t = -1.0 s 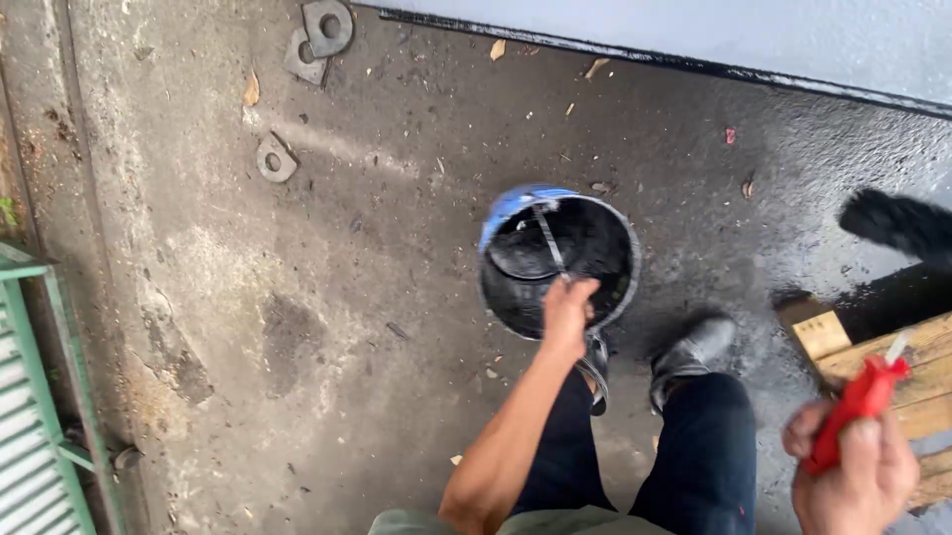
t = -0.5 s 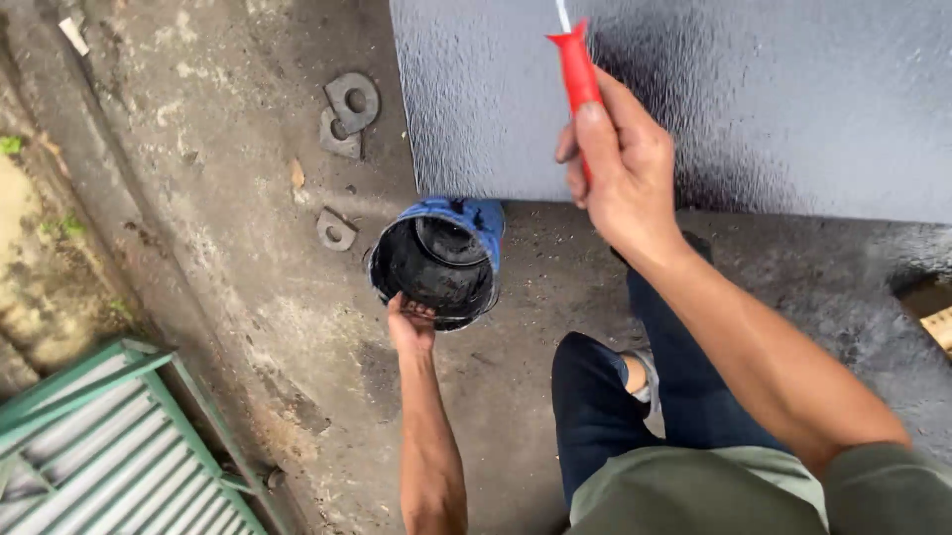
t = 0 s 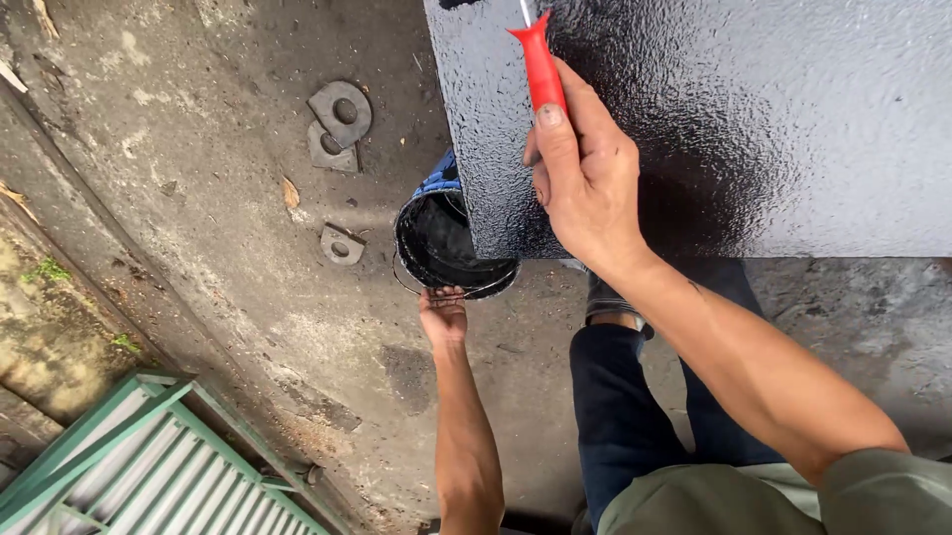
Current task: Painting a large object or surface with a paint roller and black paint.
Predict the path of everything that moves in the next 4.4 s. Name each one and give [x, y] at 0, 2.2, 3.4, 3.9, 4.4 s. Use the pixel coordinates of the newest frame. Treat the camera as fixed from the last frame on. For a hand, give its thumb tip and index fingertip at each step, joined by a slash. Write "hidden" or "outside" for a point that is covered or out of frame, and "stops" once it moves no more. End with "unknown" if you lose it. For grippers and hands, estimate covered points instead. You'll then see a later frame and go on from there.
blue paint bucket: [446, 238] [433, 248] [137, 160] outside outside
paint roller with red handle: [533, 37] [483, 243] [296, 211] [243, 136] outside
left hand: [422, 291]/[433, 291] [431, 298]/[447, 299] [181, 196]/[185, 199] outside outside
right hand: [548, 104]/[544, 50] [531, 332]/[516, 276] [290, 268]/[310, 236] [216, 174]/[254, 152] outside

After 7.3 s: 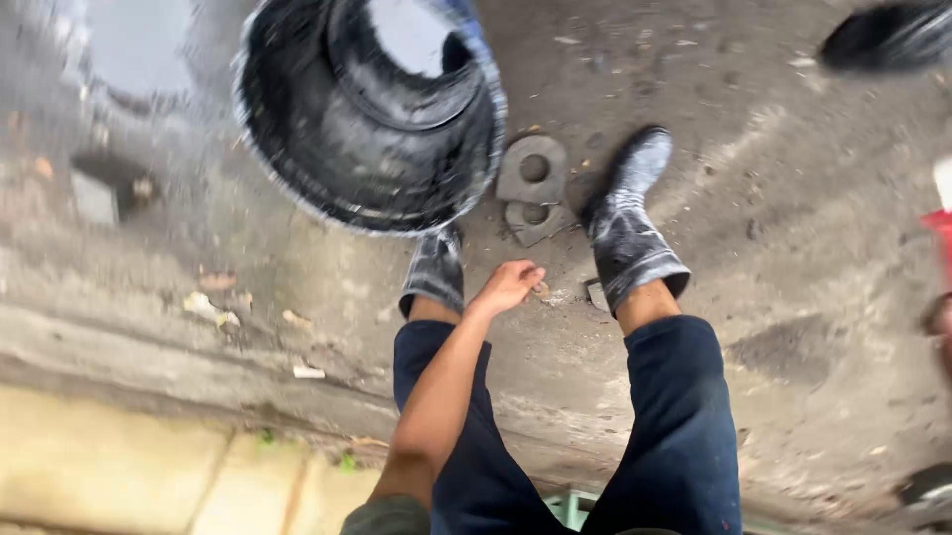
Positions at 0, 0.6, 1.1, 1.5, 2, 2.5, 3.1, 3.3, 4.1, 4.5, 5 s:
paint roller with red handle: hidden hidden [348, 177] [500, 194] [505, 185] [509, 187] [778, 37] outside outside outside outside
left hand: [539, 271]/[538, 278] [508, 267]/[507, 274] [496, 275]/[490, 284] [530, 267]/[523, 271] [567, 270]/[552, 278] [563, 265]/[550, 274] [568, 264]/[556, 273] [565, 263]/[554, 272] [568, 252]/[559, 264] [572, 265]/[562, 276] [567, 256]/[557, 270]

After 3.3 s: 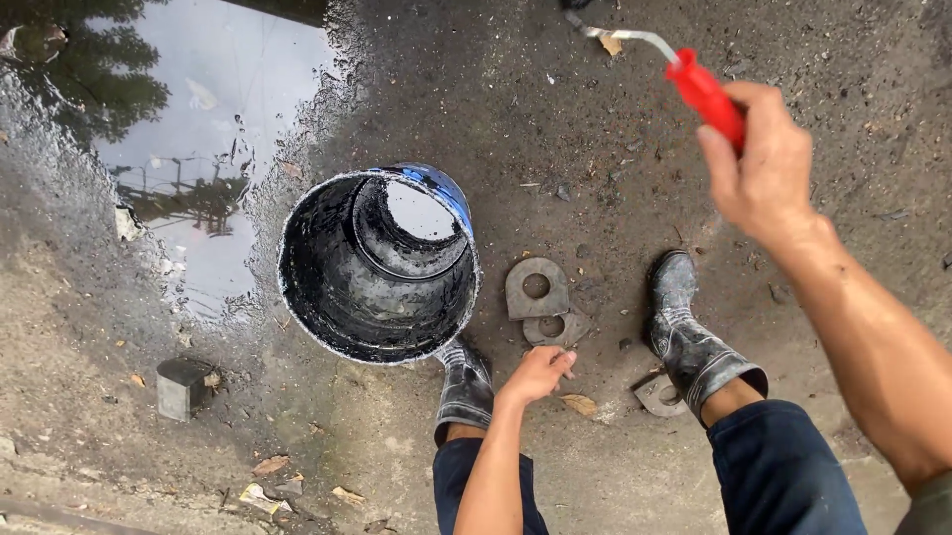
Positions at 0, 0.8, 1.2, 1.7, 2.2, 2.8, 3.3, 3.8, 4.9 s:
paint roller with red handle: [674, 59] outside [862, 52] outside outside [805, 122] [684, 84] [688, 67] [714, 60]
right hand: [701, 132]/[727, 103] [590, 9]/outside [889, 149]/[909, 108] [647, 29]/[655, 4] outside [791, 183]/[813, 169] [663, 129]/[653, 128] [645, 118]/[630, 113] [691, 112]/[666, 105]

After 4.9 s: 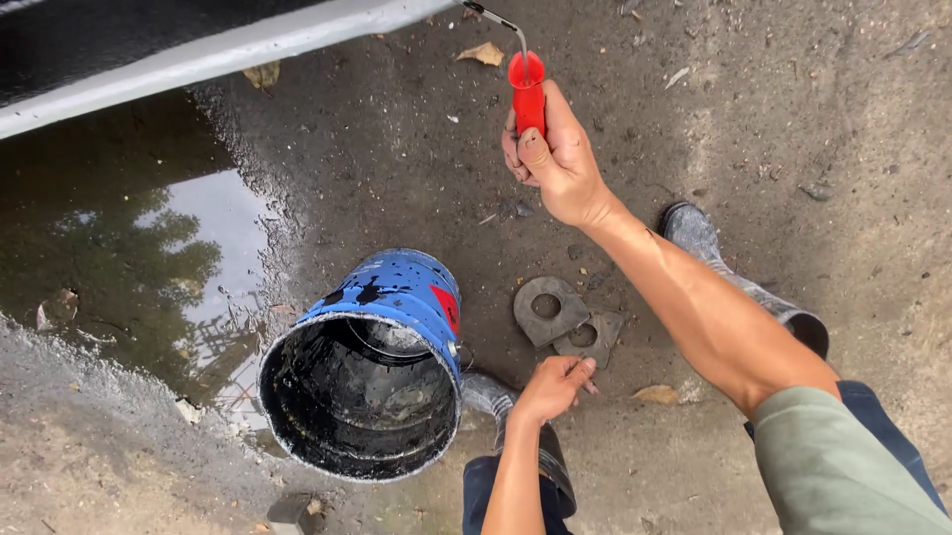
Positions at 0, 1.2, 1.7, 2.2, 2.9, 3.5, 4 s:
paint roller with red handle: [525, 67] [537, 51] [595, 173] [587, 97] [700, 105] [684, 81] [679, 76]
right hand: [526, 136]/[514, 127] [523, 118]/[517, 110] [583, 217]/[599, 192] [574, 157]/[575, 112] [625, 161]/[647, 176] [617, 112]/[643, 132] [643, 103]/[655, 114]

